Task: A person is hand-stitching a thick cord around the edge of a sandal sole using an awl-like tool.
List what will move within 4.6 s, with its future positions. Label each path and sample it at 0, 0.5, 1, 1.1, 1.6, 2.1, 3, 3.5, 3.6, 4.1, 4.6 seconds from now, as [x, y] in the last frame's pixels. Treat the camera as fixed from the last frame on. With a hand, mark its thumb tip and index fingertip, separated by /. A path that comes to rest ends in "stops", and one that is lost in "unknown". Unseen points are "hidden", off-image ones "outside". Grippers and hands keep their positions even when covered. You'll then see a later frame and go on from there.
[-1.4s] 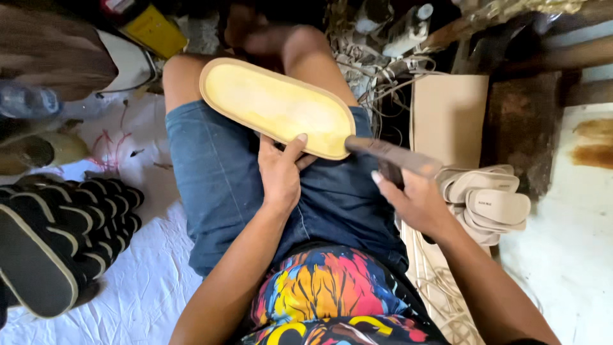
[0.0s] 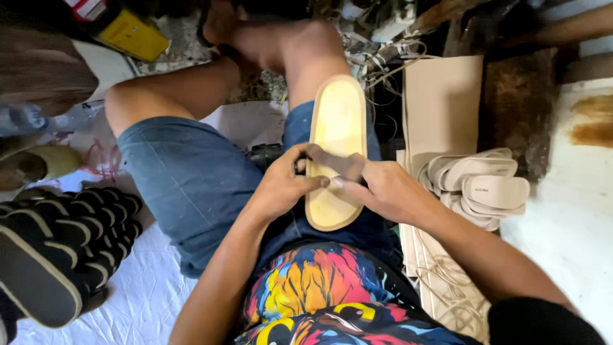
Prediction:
cream sandal sole with tan edging: [338, 149] [340, 156] [337, 156] [337, 154] [335, 157] [311, 116] [250, 128] outside outside outside outside
metal hammer with dark handle: [356, 174] [408, 148] [374, 128] [385, 71] [486, 84] outside outside outside outside outside hidden
left hand: [325, 178]/[318, 149] [330, 182]/[322, 144] [327, 179]/[319, 142] [327, 179]/[320, 141] [326, 178]/[318, 143] [269, 173]/[270, 141] [206, 126]/[172, 93] [135, 136]/[66, 99] [175, 137]/[108, 107] [180, 148]/[124, 119] [182, 158]/[122, 134]
right hand: [344, 186]/[354, 176] [347, 143]/[330, 113] [351, 132]/[359, 125] [360, 86]/[377, 80] [425, 87]/[416, 103] outside [267, 183]/[264, 110] [226, 61]/outside outside unknown

